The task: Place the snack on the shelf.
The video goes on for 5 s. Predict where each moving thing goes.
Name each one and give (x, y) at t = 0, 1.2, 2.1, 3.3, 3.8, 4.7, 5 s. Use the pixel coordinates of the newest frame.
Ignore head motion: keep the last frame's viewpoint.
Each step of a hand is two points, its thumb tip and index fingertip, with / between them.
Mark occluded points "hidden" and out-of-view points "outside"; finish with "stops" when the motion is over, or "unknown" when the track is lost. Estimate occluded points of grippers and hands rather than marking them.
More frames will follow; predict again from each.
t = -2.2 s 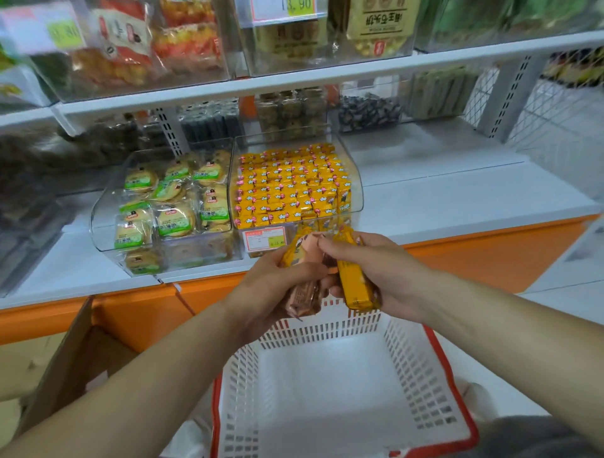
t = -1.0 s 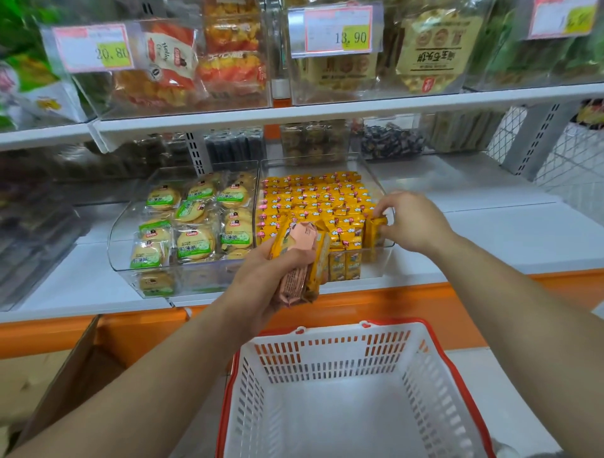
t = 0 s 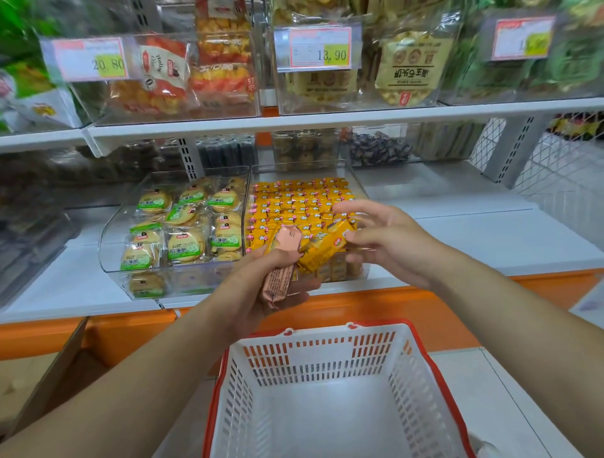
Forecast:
yellow snack packet: (327, 246) (352, 219) (350, 213) (357, 250) (360, 258) stops
pink snack packet: (281, 264) (280, 269) (282, 274) (283, 272) (299, 270) (344, 264) (345, 259)
yellow snack packet: (270, 243) (263, 245) (267, 247) (266, 247) (280, 250) (319, 253) (319, 250)
left hand: (298, 256)/(302, 247) (299, 261)/(280, 246) (304, 265)/(276, 244) (302, 264)/(275, 243) (315, 250)/(284, 247) (344, 259)/(339, 255) (339, 258)/(328, 242)
right hand: (342, 235)/(330, 214) (355, 222)/(360, 201) (355, 214)/(357, 192) (348, 228)/(342, 223) (339, 221)/(332, 222) (359, 238)/(345, 221) (355, 240)/(346, 223)

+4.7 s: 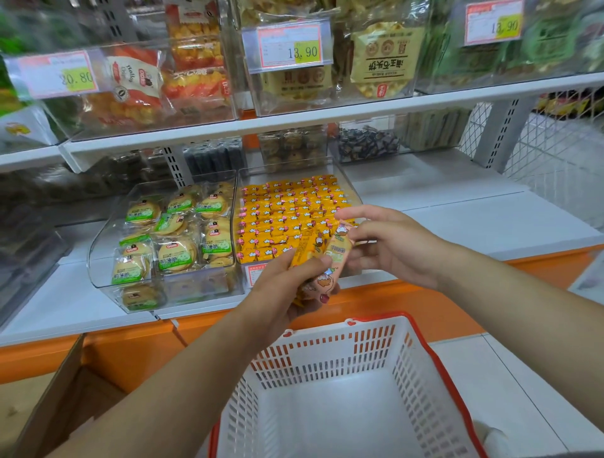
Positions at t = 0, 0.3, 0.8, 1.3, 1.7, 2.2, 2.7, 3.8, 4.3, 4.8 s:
pink snack packet: (332, 263) (333, 257) (337, 268) (371, 204) (355, 244) stops
yellow snack packet: (307, 253) (306, 250) (292, 250) (298, 259) (300, 249) (306, 238) (327, 224) (337, 251) stops
left hand: (331, 257)/(327, 253) (326, 257)/(315, 241) (306, 234)/(307, 244) (297, 235)/(309, 247) (301, 253)/(290, 237) (304, 231)/(282, 210) (323, 221)/(303, 204) (342, 243)/(338, 236) (343, 243)/(339, 232) (348, 242)/(341, 226)
right hand: (346, 235)/(331, 219) (342, 237)/(331, 221) (339, 281)/(313, 232) (368, 215)/(377, 187) (356, 232)/(348, 214) (355, 228)/(345, 220) (360, 228)/(349, 219) (353, 238)/(344, 222) (355, 241)/(347, 231) (355, 241)/(345, 230)

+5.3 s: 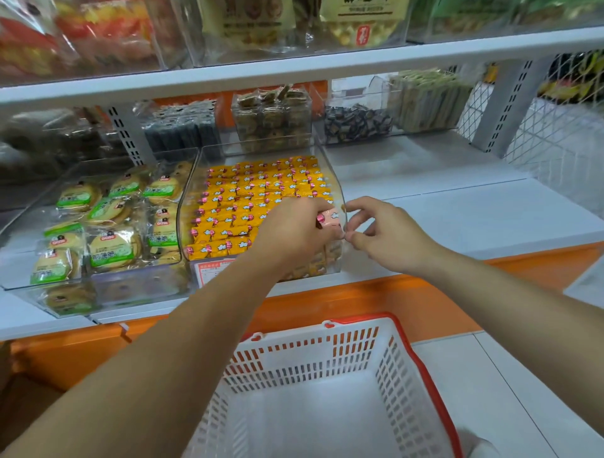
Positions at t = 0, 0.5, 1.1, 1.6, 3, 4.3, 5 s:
yellow snack packet: hidden hidden (320, 208) (326, 191) (322, 213) hidden hidden
pink snack packet: (330, 228) (331, 238) (330, 236) (332, 232) (334, 244) (334, 244) hidden
left hand: (341, 224)/(333, 220) (328, 234)/(332, 212) (327, 234)/(328, 213) (335, 231)/(333, 215) (313, 220)/(311, 204) (340, 242)/(341, 223) (264, 227)/(257, 202)
right hand: (345, 233)/(341, 206) (329, 194)/(319, 195) (325, 208)/(325, 211) (326, 175)/(328, 174) (326, 219)/(318, 209) (330, 191)/(323, 160) (273, 212)/(284, 191)

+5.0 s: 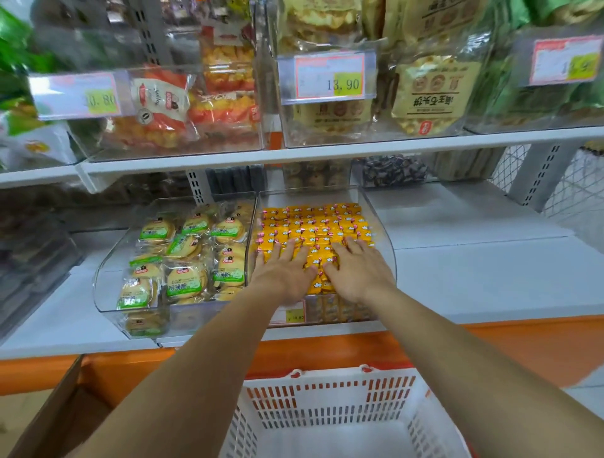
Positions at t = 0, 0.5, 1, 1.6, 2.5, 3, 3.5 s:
left hand: (315, 270)/(307, 245) (312, 233)/(306, 218) (309, 219)/(303, 207) (321, 259)/(306, 238) (314, 273)/(309, 249) (314, 274)/(308, 248) (308, 303)/(307, 267)
right hand: (325, 257)/(333, 237) (322, 231)/(326, 218) (318, 220)/(318, 206) (326, 254)/(331, 231) (324, 266)/(327, 243) (325, 269)/(329, 244) (328, 296)/(326, 262)

